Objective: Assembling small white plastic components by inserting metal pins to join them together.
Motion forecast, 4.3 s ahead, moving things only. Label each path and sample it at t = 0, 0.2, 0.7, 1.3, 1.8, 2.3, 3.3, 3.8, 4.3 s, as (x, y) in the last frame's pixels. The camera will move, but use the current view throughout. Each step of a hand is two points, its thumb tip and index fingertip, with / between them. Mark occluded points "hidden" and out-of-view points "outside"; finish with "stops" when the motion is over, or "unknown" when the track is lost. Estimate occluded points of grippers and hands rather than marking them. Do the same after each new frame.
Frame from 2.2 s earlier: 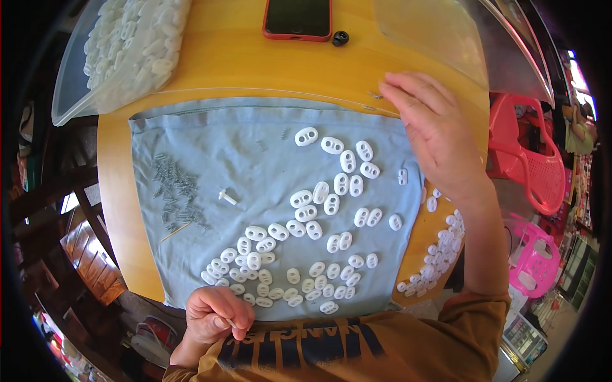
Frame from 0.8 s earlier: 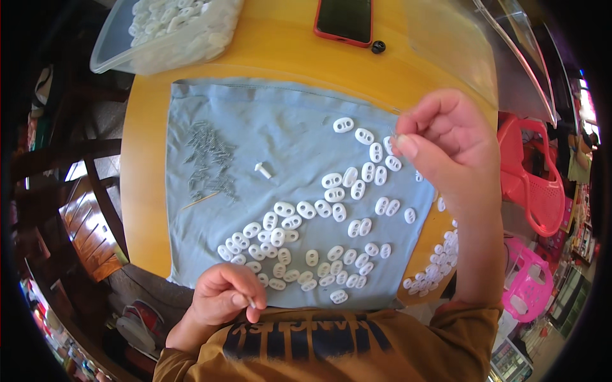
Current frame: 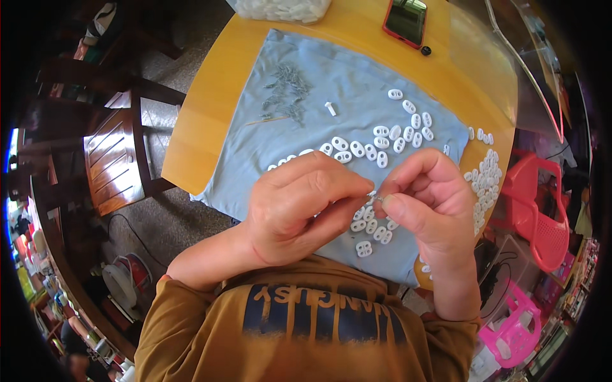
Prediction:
small metal spring: (378, 200) (376, 198) (370, 193) (375, 197) (419, 127) (444, 77) (417, 69) stops
left hand: (348, 196)/(366, 185) (344, 197)/(362, 190) (350, 197)/(357, 192) (361, 202)/(366, 195) (359, 182)/(386, 174) (347, 183)/(367, 171) (344, 215)/(367, 197) (340, 222)/(358, 202) (340, 219)/(356, 201)
right hand: (392, 202)/(401, 178) (391, 203)/(399, 178) (380, 204)/(401, 191) (392, 201)/(408, 188) (418, 163)/(426, 156) (458, 85)/(468, 76) (435, 104)/(439, 107) (443, 101)/(445, 103) (440, 103)/(444, 106)

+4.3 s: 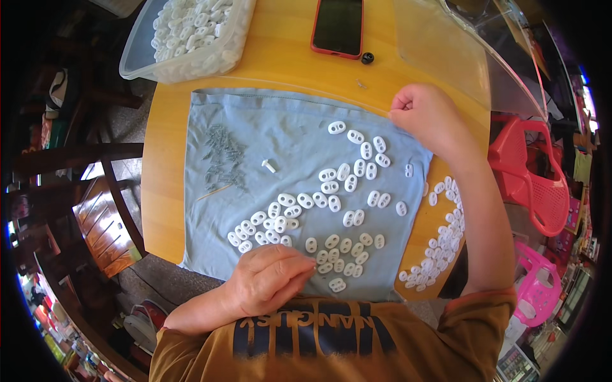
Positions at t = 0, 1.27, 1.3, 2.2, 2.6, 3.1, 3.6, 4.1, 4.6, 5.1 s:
small metal spring: hidden (308, 329) (309, 329) (307, 342) (307, 347) (307, 347) (308, 346) (309, 345) (308, 342) (307, 339)
white plastic cord-lock insert: hidden (297, 331) (298, 332) (307, 346) (301, 346) (305, 345) (309, 347) (305, 341) (306, 340) (299, 335)
left hand: (305, 271)/(312, 258) (292, 338)/(284, 305) (294, 338)/(286, 308) (299, 349)/(302, 343) (294, 348)/(297, 342) (295, 346)/(300, 343) (298, 344)/(300, 344) (298, 344)/(302, 340) (298, 341)/(302, 337) (293, 338)/(295, 330)
right hand: (396, 115)/(401, 117) (318, 330)/(316, 326) (318, 331)/(316, 326) (316, 350)/(321, 340) (311, 352)/(319, 340) (311, 349)/(318, 344) (315, 345)/(318, 353) (315, 344)/(321, 347) (314, 340)/(318, 344) (311, 342)/(316, 337)

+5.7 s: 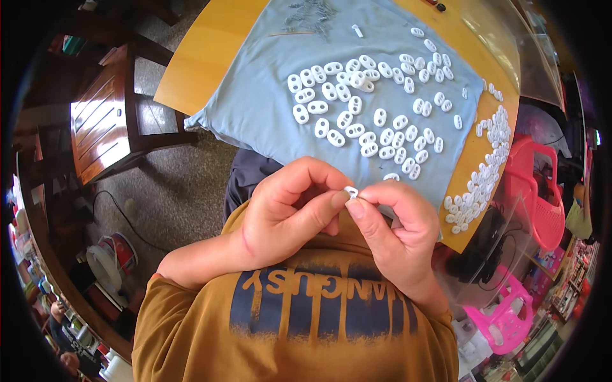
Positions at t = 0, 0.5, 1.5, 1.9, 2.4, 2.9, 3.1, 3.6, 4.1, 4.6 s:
small metal spring: (359, 190) (352, 154) (370, 130) (379, 127) (374, 121) (384, 135) (384, 136) (383, 141) hidden hidden
white plastic cord-lock insert: (351, 192) (341, 147) (357, 130) (365, 127) (360, 124) (370, 138) (371, 139) (371, 145) stops
white oval cord-lock housing: hidden hidden (397, 110) (393, 113) (389, 131) (399, 134) (398, 133) (396, 137) (384, 141) (381, 146)
left hand: (341, 198)/(346, 187) (330, 154)/(346, 130) (346, 133)/(357, 117) (358, 128)/(362, 109) (348, 126)/(355, 109) (359, 140)/(369, 124) (365, 141)/(372, 130) (363, 148)/(371, 135) (360, 158)/(370, 134) (363, 166)/(366, 128)
right hand: (354, 205)/(363, 199) (395, 135)/(392, 111) (418, 113)/(392, 95) (410, 124)/(391, 95) (399, 138)/(383, 118) (407, 138)/(403, 111) (411, 139)/(403, 115) (404, 144)/(398, 122) (391, 146)/(386, 123) (386, 155)/(381, 121)

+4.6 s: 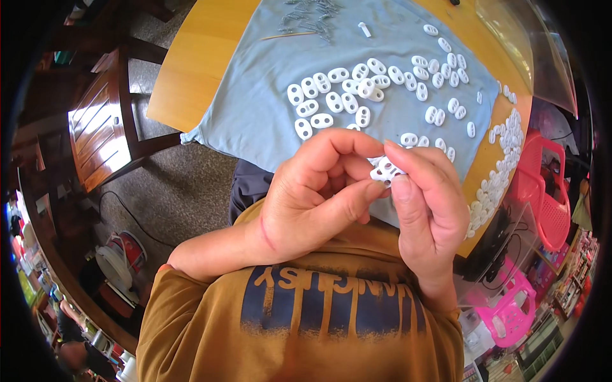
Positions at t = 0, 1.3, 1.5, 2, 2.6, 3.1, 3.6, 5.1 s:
white plastic cord-lock insert: (380, 174) (369, 183) (369, 181) (376, 187) (375, 200) (385, 193) hidden hidden
white oval cord-lock housing: (391, 170) (376, 185) (376, 182) (383, 187) (382, 199) (391, 190) (413, 171) hidden
left hand: (371, 191)/(375, 148) (365, 201)/(378, 162) (366, 195)/(379, 162) (359, 205)/(378, 165) (359, 211)/(382, 179) (364, 204)/(384, 164) (401, 193)/(411, 147) (438, 32)/(443, 16)
right hand: (397, 180)/(392, 145) (379, 194)/(377, 154) (379, 193)/(378, 158) (378, 204)/(394, 167) (380, 208)/(392, 185) (387, 205)/(397, 174) (416, 190)/(419, 157) (415, 180)/(427, 155)

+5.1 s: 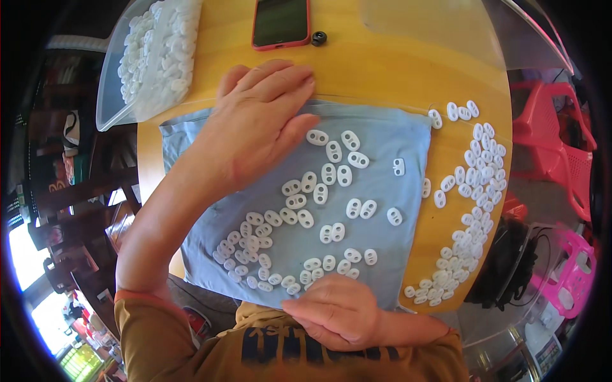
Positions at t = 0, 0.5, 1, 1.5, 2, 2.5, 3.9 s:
left hand: (306, 116)/(308, 80) (289, 97)/(297, 88) (299, 59)/(315, 46) (322, 61)/(337, 50) (329, 56)/(335, 52) (333, 23)/(347, 4) (363, 22)/(388, 15)
right hand: (299, 312)/(289, 304) (295, 314)/(286, 304) (293, 318)/(285, 306) (297, 318)/(287, 300) (297, 322)/(285, 304) (294, 322)/(286, 306) unknown

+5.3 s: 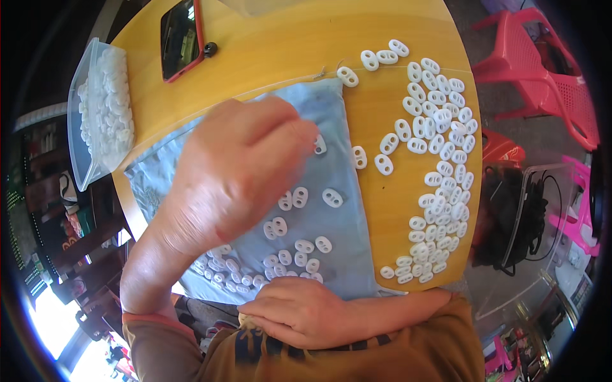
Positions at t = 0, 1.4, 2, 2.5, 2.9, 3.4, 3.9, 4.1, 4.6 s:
pile of small metal springs: (153, 177) (153, 177) (150, 214) (174, 209) (170, 199) (168, 189) stops
left hand: (286, 152)/(301, 135) (199, 252)/(183, 233) (208, 245)/(176, 202) (206, 241)/(174, 195) (184, 199)/(170, 178) (199, 149)/(196, 143) (250, 312)/(246, 313) (256, 311)/(257, 310) (263, 239)/(261, 236)
right hand: (260, 322)/(252, 309) (274, 270)/(262, 263) (274, 275)/(259, 267) (269, 275)/(254, 268) (267, 279)/(249, 272) (266, 296)/(248, 296) (267, 318)/(250, 312) (269, 318)/(255, 315) (281, 318)/(280, 320)

